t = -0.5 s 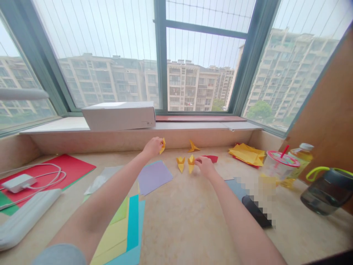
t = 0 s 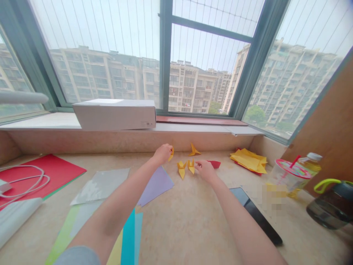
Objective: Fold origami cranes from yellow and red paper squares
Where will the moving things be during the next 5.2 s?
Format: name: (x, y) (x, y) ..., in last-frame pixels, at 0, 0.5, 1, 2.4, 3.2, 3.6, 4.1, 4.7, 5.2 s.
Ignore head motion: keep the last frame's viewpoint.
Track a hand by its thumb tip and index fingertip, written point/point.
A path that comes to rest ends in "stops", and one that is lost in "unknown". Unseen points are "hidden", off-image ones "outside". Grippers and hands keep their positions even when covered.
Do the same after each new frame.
red paper square: (215, 164) (215, 164) (215, 164) (158, 202) (159, 191) (158, 207) (161, 210) (164, 197) (164, 195)
yellow origami crane: (176, 150) (186, 150) (185, 155) stops
right hand: (196, 165)/(194, 163) (215, 155)/(211, 155) (217, 162)/(216, 158) (161, 209)/(162, 190) (180, 195)/(175, 183) (167, 211)/(164, 193) (175, 199)/(169, 203) (183, 191)/(178, 186) (182, 197)/(176, 194)

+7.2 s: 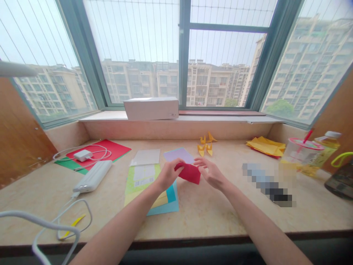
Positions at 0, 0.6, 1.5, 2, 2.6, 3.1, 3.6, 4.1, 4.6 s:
red paper square: (189, 172) (192, 165) (190, 166) (192, 162) (188, 162) (191, 171) (192, 177) (192, 177) (190, 170)
left hand: (185, 169)/(186, 166) (192, 169)/(191, 167) (188, 163)/(188, 164) (188, 165)/(189, 168) (191, 168)/(190, 160) (192, 172)/(190, 175) (194, 173)/(192, 179) (194, 172)/(190, 179) (191, 165)/(189, 172)
right hand: (198, 169)/(193, 162) (195, 162)/(193, 165) (195, 162)/(194, 165) (198, 160)/(195, 164) (195, 164)/(193, 156) stops

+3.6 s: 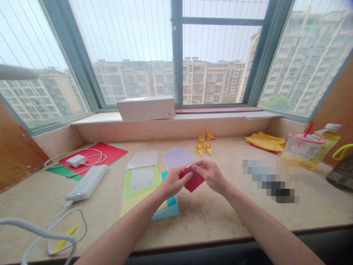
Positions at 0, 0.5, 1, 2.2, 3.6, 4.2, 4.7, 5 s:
red paper square: (192, 179) (192, 179) (189, 172) (185, 171) (186, 163) (187, 169) (191, 165) (186, 167)
left hand: (193, 174)/(191, 180) (194, 173)/(189, 180) (190, 167)/(188, 173) (183, 167)/(181, 181) (192, 171)/(189, 186) (186, 164)/(185, 180) (194, 173)/(192, 183) (191, 170)/(191, 181)
right hand: (192, 167)/(191, 170) (193, 166)/(191, 169) (194, 165)/(192, 170) (190, 168)/(184, 175) (192, 164)/(192, 173) (191, 167)/(195, 182) (197, 160)/(194, 167) (195, 163)/(195, 175)

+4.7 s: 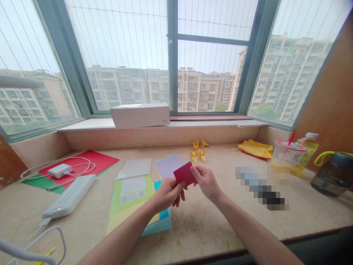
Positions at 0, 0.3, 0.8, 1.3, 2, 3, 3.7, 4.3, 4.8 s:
red paper square: (185, 174) (180, 176) (179, 177) (181, 181) (182, 177) (185, 172) (186, 189) (179, 177) (179, 177)
left hand: (188, 183)/(186, 193) (185, 179)/(185, 190) (185, 182)/(186, 200) (182, 175)/(184, 192) (178, 170)/(178, 186) (183, 176)/(178, 193) (184, 180)/(181, 199) (174, 169)/(176, 173) (165, 174)/(174, 165)
right hand: (191, 168)/(188, 176) (189, 172)/(189, 184) (190, 173)/(193, 190) (187, 174)/(187, 188) (189, 170)/(190, 183) (192, 168)/(190, 181) (188, 174)/(186, 187) (184, 176)/(187, 186) (185, 177)/(186, 185)

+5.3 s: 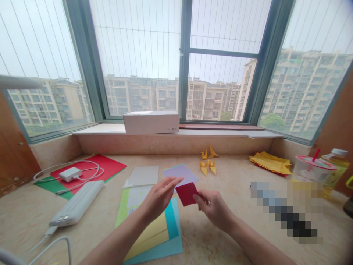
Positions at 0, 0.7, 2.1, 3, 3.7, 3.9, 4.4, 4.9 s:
red paper square: (187, 194) (189, 192) (192, 193) (192, 195) (192, 194) (189, 200) (187, 191) (188, 201)
left hand: (172, 189)/(184, 180) (178, 191)/(186, 181) (184, 203)/(187, 185) (185, 204)/(187, 187) (184, 199)/(186, 188) (185, 193)/(185, 189) (188, 190)/(188, 188) (192, 197)/(192, 204)
right hand: (194, 196)/(197, 207) (196, 193)/(195, 202) (199, 186)/(195, 194) (199, 186)/(195, 195) (198, 187)/(195, 195) (196, 192)/(192, 200) (197, 191)/(193, 195) (197, 192)/(193, 195)

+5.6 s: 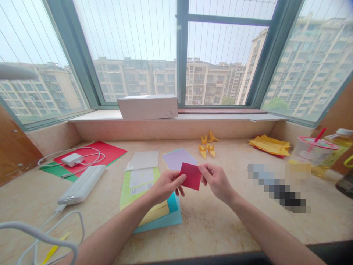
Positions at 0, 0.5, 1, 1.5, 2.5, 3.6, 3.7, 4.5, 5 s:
red paper square: (190, 176) (193, 169) (190, 169) (187, 173) (190, 176) (194, 174) (194, 174) (190, 170) (190, 169)
left hand: (190, 176)/(190, 184) (184, 171)/(183, 160) (187, 180)/(187, 167) (182, 168)/(185, 170) (186, 175)/(187, 168) (186, 175)/(187, 181) (185, 175)/(186, 182) (183, 170)/(185, 172) (183, 170)/(183, 163)
right hand: (199, 165)/(198, 174) (202, 161)/(204, 174) (201, 163)/(203, 175) (198, 169)/(195, 166) (196, 169)/(194, 173) (199, 167)/(198, 162) (198, 167)/(197, 162) (197, 170)/(197, 169) (194, 173)/(194, 165)

